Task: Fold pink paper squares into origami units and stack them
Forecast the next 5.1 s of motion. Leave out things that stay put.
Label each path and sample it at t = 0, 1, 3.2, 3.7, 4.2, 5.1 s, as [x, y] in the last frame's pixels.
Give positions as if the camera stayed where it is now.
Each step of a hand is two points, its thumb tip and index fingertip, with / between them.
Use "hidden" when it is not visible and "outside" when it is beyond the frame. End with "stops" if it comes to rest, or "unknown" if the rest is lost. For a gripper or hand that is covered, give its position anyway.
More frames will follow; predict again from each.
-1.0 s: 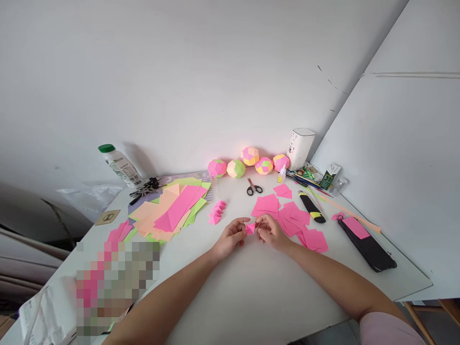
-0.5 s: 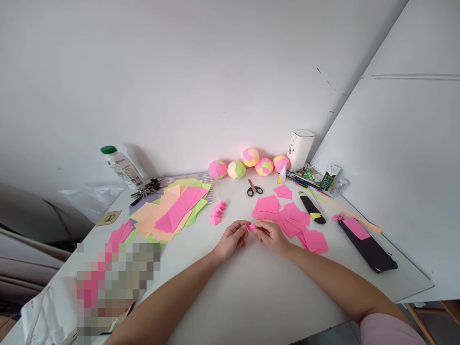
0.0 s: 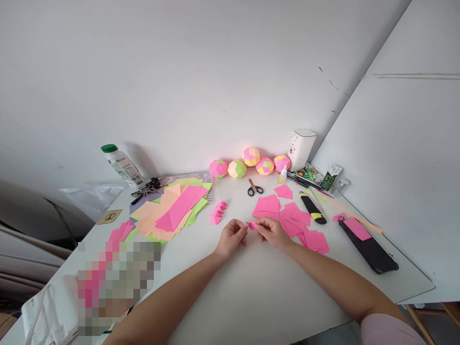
folded pink origami unit: [252, 226] [216, 224] stops
left hand: [248, 225]/[244, 230] [269, 282]/[277, 251] [268, 282]/[276, 253] [260, 242]/[265, 250] [255, 234]/[260, 244] [247, 223]/[255, 225]
right hand: [256, 226]/[257, 229] [218, 223]/[218, 226] [255, 228]/[250, 222] [270, 210]/[270, 212] [270, 209]/[271, 213] [269, 203]/[267, 206]

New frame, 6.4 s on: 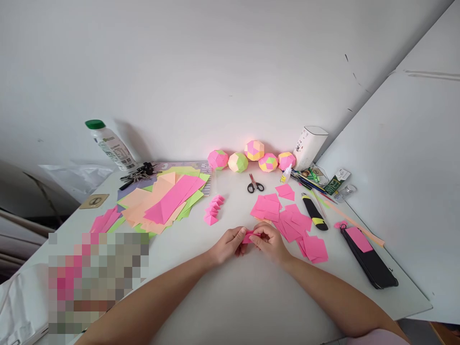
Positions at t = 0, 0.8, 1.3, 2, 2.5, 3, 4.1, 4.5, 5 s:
left hand: [248, 229]/[251, 244] [251, 234]/[254, 235] [251, 232]/[250, 237] [252, 235]/[250, 239] [252, 234]/[249, 241] stops
right hand: [251, 236]/[254, 240] [253, 233]/[254, 227] [254, 233]/[253, 234] [254, 231]/[254, 236] stops

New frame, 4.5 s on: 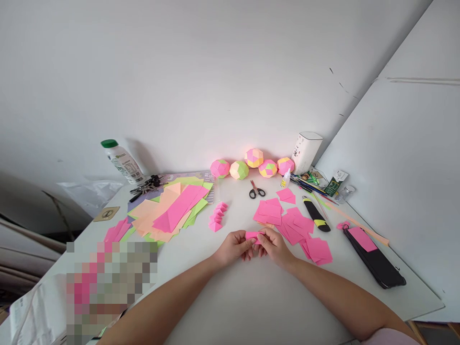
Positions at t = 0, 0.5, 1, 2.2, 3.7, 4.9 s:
left hand: [256, 238]/[252, 247] [257, 240]/[252, 247] [256, 239]/[251, 247] [254, 237]/[251, 244] [251, 233]/[252, 233] [251, 230]/[251, 237]
right hand: [259, 234]/[258, 241] [259, 234]/[258, 241] [257, 236]/[258, 242] [255, 238]/[255, 242] [256, 236]/[252, 234] [256, 239]/[257, 223]

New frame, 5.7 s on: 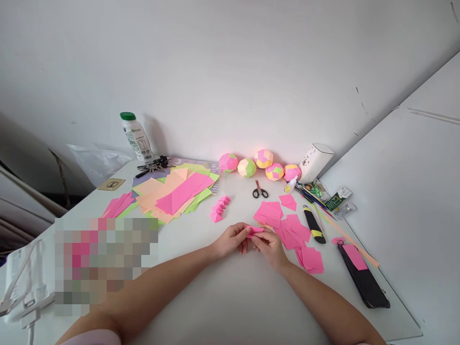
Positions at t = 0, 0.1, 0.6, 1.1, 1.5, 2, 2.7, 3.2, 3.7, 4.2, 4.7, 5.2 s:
left hand: [252, 227]/[252, 236] [254, 231]/[253, 237] [255, 235]/[254, 239] [255, 235]/[253, 240] [252, 231]/[252, 233] [251, 230]/[252, 233] [254, 232]/[251, 238] [254, 236]/[251, 240] [254, 237]/[250, 242] [251, 237]/[250, 238] [253, 239]/[249, 241] [251, 231]/[245, 231]
right hand: [253, 236]/[250, 239] [253, 235]/[251, 239] [254, 235]/[254, 237] [254, 235]/[255, 238] [256, 232]/[257, 229] [256, 231]/[254, 237] [257, 231]/[256, 239] [257, 231]/[256, 240] [253, 238]/[253, 241] [258, 239]/[258, 242] [254, 237]/[252, 240] [258, 233]/[259, 239]

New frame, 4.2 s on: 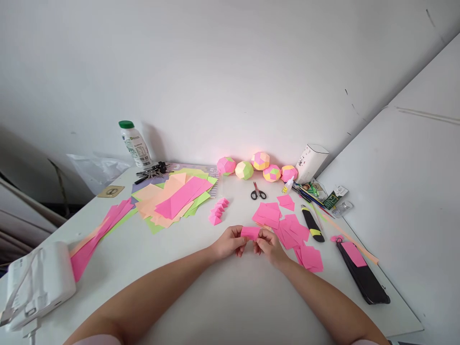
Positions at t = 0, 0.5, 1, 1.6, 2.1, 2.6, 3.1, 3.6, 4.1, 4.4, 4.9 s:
pink paper square: [250, 233] [252, 234] [256, 229] [253, 230] [254, 232] [252, 241] stops
left hand: [250, 238]/[249, 240] [252, 240]/[249, 243] [250, 232]/[244, 233] [251, 231]/[251, 228] [253, 236]/[253, 239] [252, 237]/[253, 233] [251, 238]/[255, 230] [253, 237]/[257, 236] [252, 237]/[254, 244] [253, 237]/[252, 246] [254, 240]/[253, 237]
right hand: [257, 240]/[258, 243] [253, 239]/[251, 242] [257, 235]/[258, 240] [256, 237]/[256, 230] [257, 234]/[256, 238] [255, 236]/[259, 243] [254, 236]/[254, 240] [254, 235]/[255, 236] [254, 236]/[253, 235] [254, 236]/[253, 237] [256, 234]/[256, 238]

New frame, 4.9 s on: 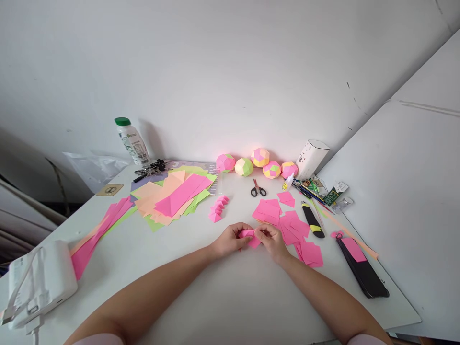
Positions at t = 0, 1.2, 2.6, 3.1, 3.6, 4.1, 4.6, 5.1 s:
left hand: [254, 237]/[254, 234] [252, 234]/[252, 230] [248, 229]/[246, 232] [250, 230]/[246, 233] [247, 225]/[245, 228] [252, 236]/[248, 238] [246, 228]/[242, 231] [250, 231]/[246, 233]

